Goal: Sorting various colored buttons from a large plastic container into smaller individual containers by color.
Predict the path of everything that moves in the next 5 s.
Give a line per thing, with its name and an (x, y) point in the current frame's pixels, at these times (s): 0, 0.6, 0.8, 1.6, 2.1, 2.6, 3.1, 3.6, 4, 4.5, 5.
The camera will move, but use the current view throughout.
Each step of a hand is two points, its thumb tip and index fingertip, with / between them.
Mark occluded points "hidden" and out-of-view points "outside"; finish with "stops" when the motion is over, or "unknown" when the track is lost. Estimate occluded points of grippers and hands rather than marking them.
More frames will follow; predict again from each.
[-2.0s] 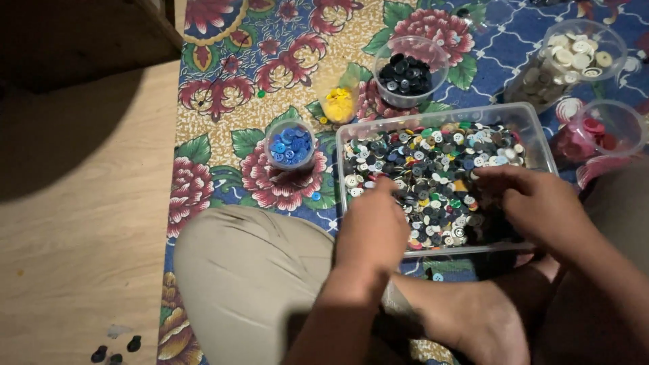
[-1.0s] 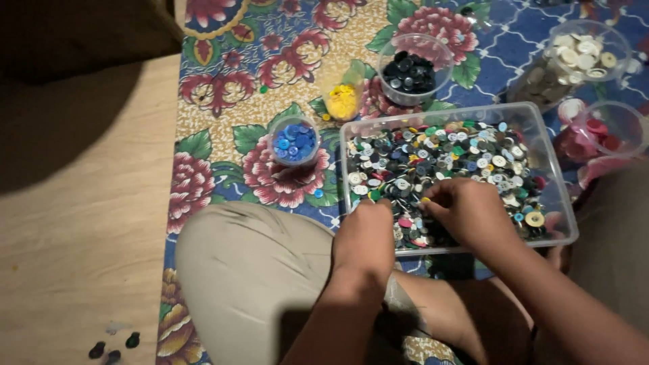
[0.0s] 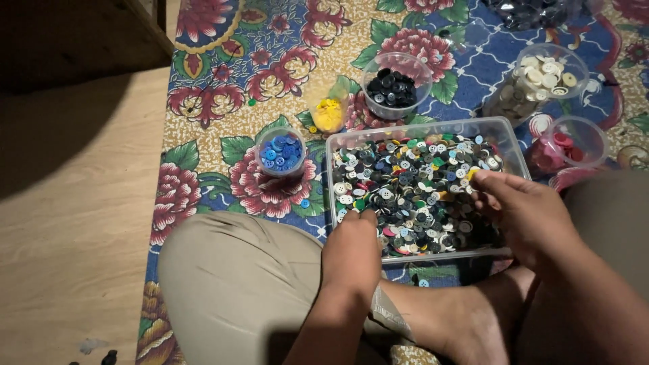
small yellow button: (473, 174) (491, 164) (488, 163) hidden hidden hidden hidden hidden hidden hidden hidden
left hand: (369, 244)/(369, 229) (388, 248)/(390, 234) (389, 249)/(390, 234) (374, 179)/(384, 183) (347, 145)/(345, 146) (380, 210)/(385, 193) (359, 237)/(372, 221) (371, 218)/(370, 183) (364, 245)/(382, 210) (374, 240)/(374, 211) (373, 247)/(369, 223)
right hand: (485, 178)/(474, 179) (499, 171)/(491, 176) (495, 170)/(486, 175) (408, 215)/(403, 209) (425, 213)/(418, 206) (449, 210)/(421, 188) (421, 222)/(412, 213) (406, 206)/(395, 182) (462, 204)/(447, 197) (431, 215)/(422, 208) (433, 219)/(432, 200)

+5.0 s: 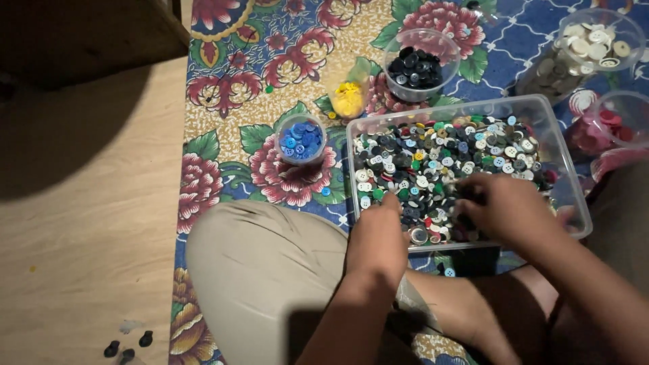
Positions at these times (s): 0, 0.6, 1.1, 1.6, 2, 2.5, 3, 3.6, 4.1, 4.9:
left hand: (399, 238)/(394, 213) (403, 235)/(409, 214) (402, 220)/(399, 223) (403, 219)/(398, 212) (400, 211)/(400, 207) (399, 220)/(400, 210) (398, 215)/(397, 204) (403, 214)/(402, 202) (408, 213)/(405, 201) (404, 216)/(404, 208)
right hand: (465, 208)/(464, 187) (466, 204)/(460, 194) (468, 198)/(469, 190) (455, 198)/(446, 190) (431, 202)/(428, 194) (450, 197)/(443, 188) (465, 185)/(460, 169) (447, 197)/(447, 189) (502, 164)/(495, 160) (504, 168)/(491, 149)

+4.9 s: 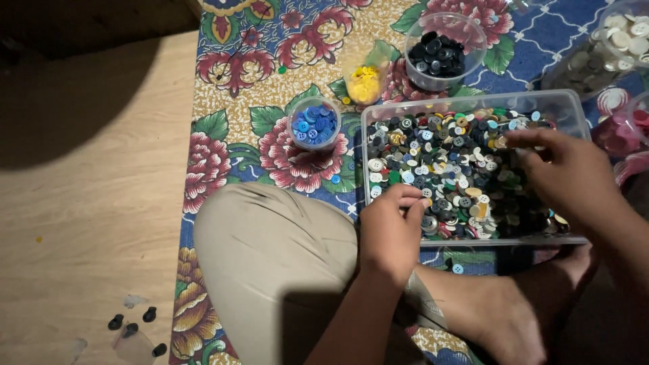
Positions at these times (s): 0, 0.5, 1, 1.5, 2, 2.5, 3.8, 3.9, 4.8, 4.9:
left hand: (419, 207)/(420, 198) (424, 205)/(425, 200) (434, 179)/(414, 153) (427, 193)/(409, 169) (431, 211)/(426, 196) (462, 216)/(458, 227) (411, 215)/(415, 197) (413, 215)/(416, 198) (416, 221)/(421, 203) (417, 222)/(422, 204)
right hand: (529, 161)/(516, 140) (471, 196)/(461, 180) (471, 164)/(460, 162) (538, 129)/(537, 113) (460, 198)/(423, 182) (509, 226)/(495, 226) (515, 191)/(505, 173) (488, 196)/(487, 181) (513, 174)/(509, 179) (517, 170)/(506, 174)

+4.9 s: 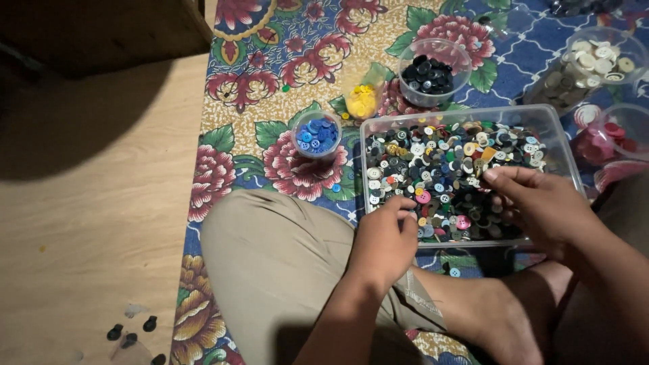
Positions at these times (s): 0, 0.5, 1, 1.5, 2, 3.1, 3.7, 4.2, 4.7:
left hand: (407, 222)/(411, 207) (409, 225)/(414, 211) (417, 225)/(419, 213) (416, 224)/(415, 219) (418, 223)/(418, 215) (404, 221)/(403, 191) (409, 238)/(412, 198) (420, 229)/(412, 197) (451, 209)/(439, 180)
right hand: (495, 177)/(486, 181) (512, 172)/(491, 169) (483, 201)/(478, 177) (492, 88)/(485, 85) (444, 193)/(446, 167) (526, 169)/(535, 175) (528, 166)/(533, 169) (485, 179)/(488, 182) (487, 159)/(477, 172)

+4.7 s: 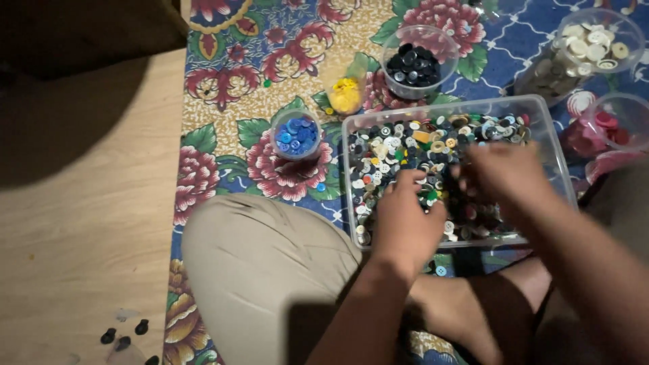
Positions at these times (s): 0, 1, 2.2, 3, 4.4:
left hand: (435, 208)/(422, 177) (413, 234)/(398, 207) (392, 207)/(394, 192) (393, 228)/(395, 215) (409, 237)/(425, 220)
right hand: (473, 153)/(463, 167) (414, 205)/(409, 165) (515, 213)/(510, 201) (495, 206)/(486, 204) (474, 175)/(477, 193)

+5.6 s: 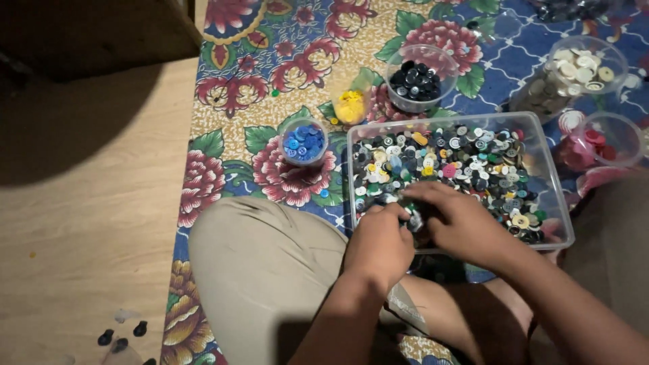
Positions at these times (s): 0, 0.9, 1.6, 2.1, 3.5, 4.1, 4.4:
large clear plastic tub of mixed buttons: (457, 184) (459, 179) (462, 178) (469, 177) (461, 178) stops
round white button: hidden hidden hidden hidden hidden (479, 193) (493, 189)
left hand: (401, 229)/(404, 221) (435, 236)/(405, 208) (431, 231)/(396, 175) (449, 222)/(435, 189) (438, 226)/(439, 226) (473, 193)/(474, 193) (460, 190)/(450, 180)
right hand: (435, 225)/(403, 197) (505, 175)/(512, 174) (504, 179)/(493, 182) (471, 148)/(467, 161) (500, 187)/(507, 191) (495, 186)/(471, 186) (511, 189)/(491, 186)

